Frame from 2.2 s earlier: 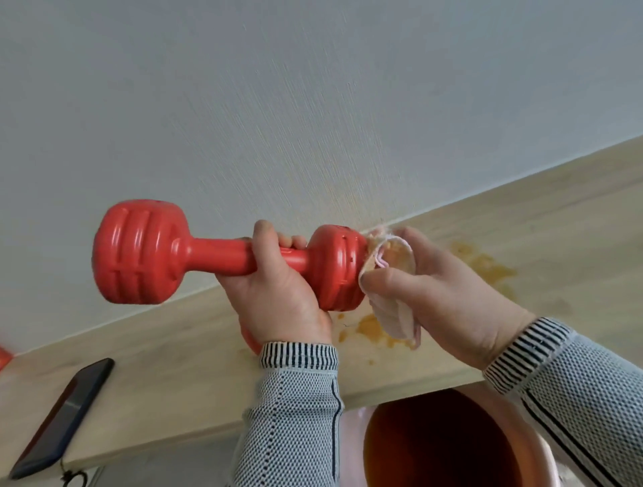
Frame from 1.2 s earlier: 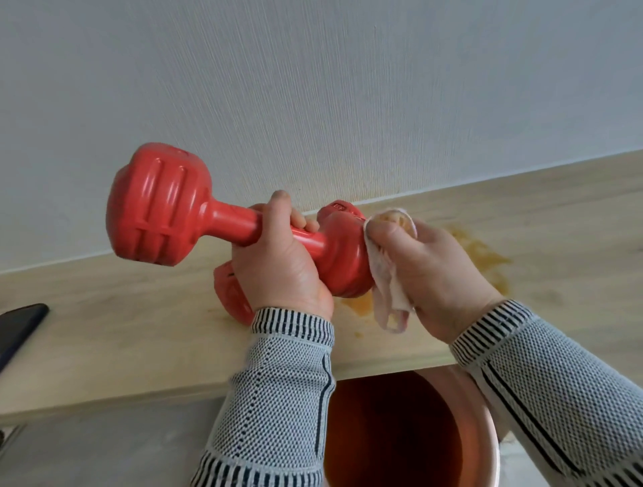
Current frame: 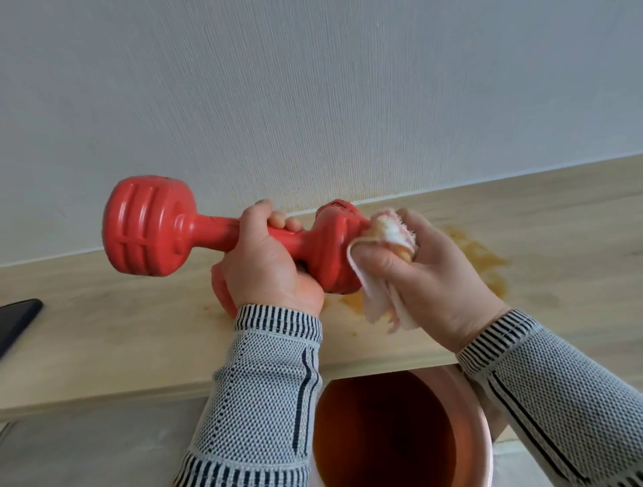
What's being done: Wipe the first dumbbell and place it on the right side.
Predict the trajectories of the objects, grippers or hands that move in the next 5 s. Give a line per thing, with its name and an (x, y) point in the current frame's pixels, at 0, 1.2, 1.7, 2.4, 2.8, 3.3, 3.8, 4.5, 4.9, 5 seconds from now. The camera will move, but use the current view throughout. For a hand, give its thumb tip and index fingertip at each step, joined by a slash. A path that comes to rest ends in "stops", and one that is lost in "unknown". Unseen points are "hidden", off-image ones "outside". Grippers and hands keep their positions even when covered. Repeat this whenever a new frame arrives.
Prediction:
red dumbbell: (241, 236) (241, 229) (233, 235) (265, 211) (241, 243) (248, 237) (247, 235) (242, 246) (243, 234) (234, 240)
white and pink cloth: (384, 269) (355, 277) (347, 282) (401, 256) (339, 284) (361, 270) (386, 272) (361, 277) (368, 273) (358, 278)
left hand: (272, 198)/(268, 214) (271, 197)/(271, 217) (269, 203)/(268, 223) (280, 170)/(291, 187) (242, 200)/(240, 224) (263, 209)/(256, 226) (250, 196)/(250, 215) (241, 194)/(244, 222) (249, 186)/(247, 210) (239, 190)/(235, 214)
right hand: (351, 249)/(367, 240) (351, 254)/(356, 247) (354, 259)/(336, 257) (392, 201)/(368, 214) (336, 258)/(324, 245) (354, 241)/(345, 236) (366, 232)/(352, 247) (343, 259)/(343, 228) (349, 241)/(346, 229) (340, 267)/(341, 229)

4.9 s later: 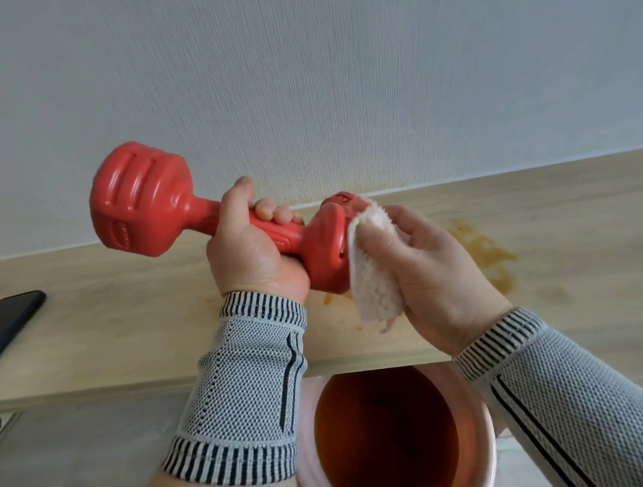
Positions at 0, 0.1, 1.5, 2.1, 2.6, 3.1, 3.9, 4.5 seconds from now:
red dumbbell: (246, 226) (237, 232) (257, 219) (247, 229) (245, 227) (261, 220) (247, 227) (260, 223)
white and pink cloth: (374, 266) (364, 271) (380, 273) (378, 264) (372, 265) (384, 274) (382, 266) (387, 267)
left hand: (253, 176)/(251, 201) (242, 181)/(238, 205) (281, 178)/(276, 203) (259, 188)/(257, 206) (271, 189)/(267, 208) (282, 180)/(280, 203) (265, 185)/(262, 204) (283, 184)/(280, 205)
right hand: (355, 233)/(351, 221) (345, 260)/(346, 222) (363, 229)/(357, 257) (368, 255)/(350, 228) (363, 222)/(361, 258) (365, 241)/(358, 264) (364, 258)/(350, 249) (376, 221)/(357, 255)

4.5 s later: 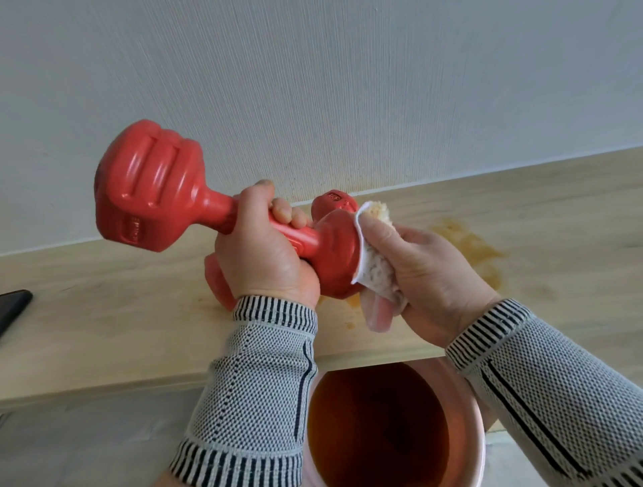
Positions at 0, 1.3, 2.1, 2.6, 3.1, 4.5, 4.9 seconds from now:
red dumbbell: (249, 221) (241, 212) (254, 215) (244, 225) (256, 218) (242, 219) (267, 213)
white and pink cloth: (376, 264) (371, 269) (386, 261) (382, 262) (391, 273) (366, 274) (399, 280)
left hand: (273, 182)/(270, 203) (275, 179)/(269, 196) (292, 193)/(286, 205) (277, 194)/(268, 210) (269, 176)/(278, 201) (266, 186)/(264, 207) (301, 183)/(298, 205)
right hand: (365, 219)/(347, 253) (351, 256)/(358, 261) (367, 220)/(365, 261) (357, 225)/(356, 259) (354, 224)/(338, 262) (335, 250)/(332, 257) (356, 208)/(323, 250)

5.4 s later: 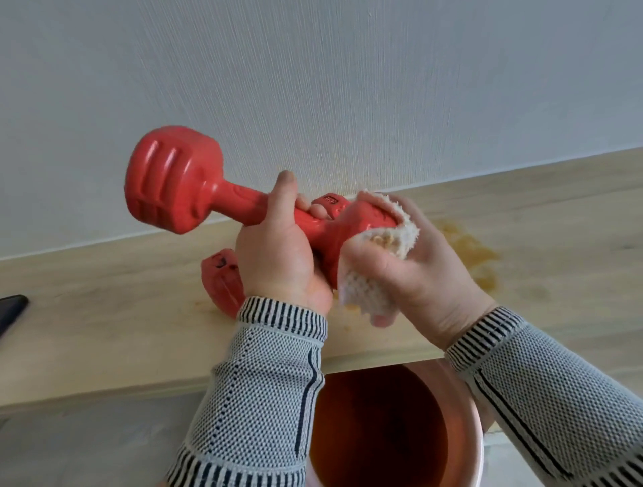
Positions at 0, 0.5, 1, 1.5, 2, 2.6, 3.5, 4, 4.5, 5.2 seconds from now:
red dumbbell: (263, 209) (265, 220) (304, 214) (312, 215) (277, 219) (361, 196) (387, 189) (381, 199) (400, 209) (485, 102)
white and pink cloth: (376, 261) (413, 244) (420, 273) (399, 272) (396, 245) (451, 171) (571, 187) (421, 248) (411, 264) (439, 201)
left hand: (293, 171)/(301, 203) (296, 184)/(299, 207) (346, 190)/(346, 219) (352, 197)/(352, 222) (269, 158)/(308, 184) (404, 164)/(413, 169) (383, 161)/(409, 160) (434, 157)/(419, 199) (507, 168)/(469, 166) (470, 244)/(330, 162)
right hand: (339, 252)/(350, 207) (432, 173)/(385, 206) (377, 211)/(362, 237) (362, 233)/(356, 252) (412, 179)/(382, 186) (431, 179)/(486, 99) (608, 128)/(545, 143) (410, 253)/(400, 198) (378, 255)/(391, 245) (358, 142)/(375, 156)

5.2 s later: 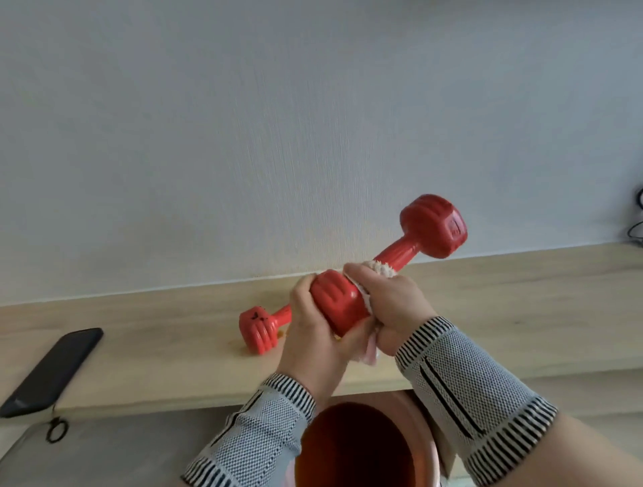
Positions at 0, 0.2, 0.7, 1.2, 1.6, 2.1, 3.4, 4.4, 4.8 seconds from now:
red dumbbell: (390, 260) (388, 258) (371, 262) (361, 239) (363, 236) (334, 244) (277, 255) (280, 253) (267, 251)
white and pink cloth: (372, 299) (374, 300) (375, 271) (369, 243) (346, 261) (342, 310) (361, 310) (344, 280) (394, 280)
left hand: (380, 320)/(325, 275) (346, 271)/(364, 306) (359, 331)/(310, 290) (368, 305)/(322, 278) (370, 321)/(303, 265) (304, 272)/(316, 275) (288, 217)/(299, 233) (301, 231)/(298, 240) (288, 225)/(279, 235)
right hand: (338, 270)/(345, 276) (341, 270)/(340, 279) (369, 217)/(382, 220) (349, 195)/(365, 199) (327, 229)/(334, 228) (321, 276)/(319, 287) (327, 289)/(328, 296) (342, 248)/(337, 235) (419, 232)/(374, 247)

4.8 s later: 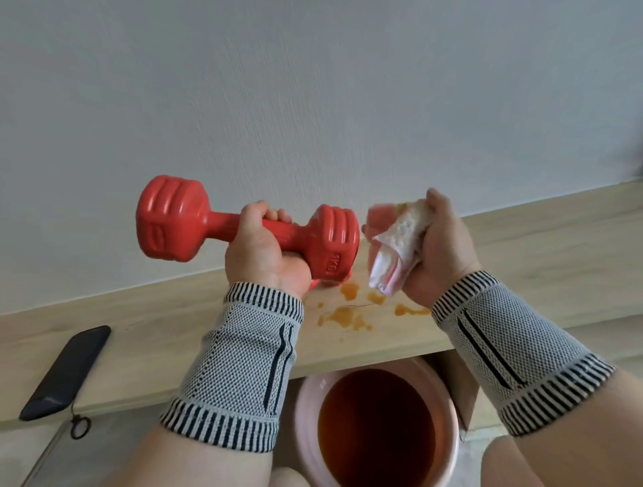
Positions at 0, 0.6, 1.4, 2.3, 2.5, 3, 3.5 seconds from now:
red dumbbell: (256, 230) (283, 224) (281, 243) (317, 228) (316, 222) (326, 233) (294, 222)
white and pink cloth: (398, 246) (346, 274) (365, 246) (366, 293) (362, 292) (418, 271) (400, 230)
left hand: (275, 199)/(267, 211) (308, 200)/(301, 213) (290, 208)/(286, 227) (363, 227)/(340, 230) (354, 166)/(342, 192) (323, 168)/(309, 194) (319, 182)/(311, 204)
right hand: (422, 191)/(373, 212) (342, 229)/(339, 233) (379, 197)/(353, 212) (318, 299)/(321, 283) (319, 271)/(328, 260) (355, 257)/(337, 259) (399, 196)/(382, 217)

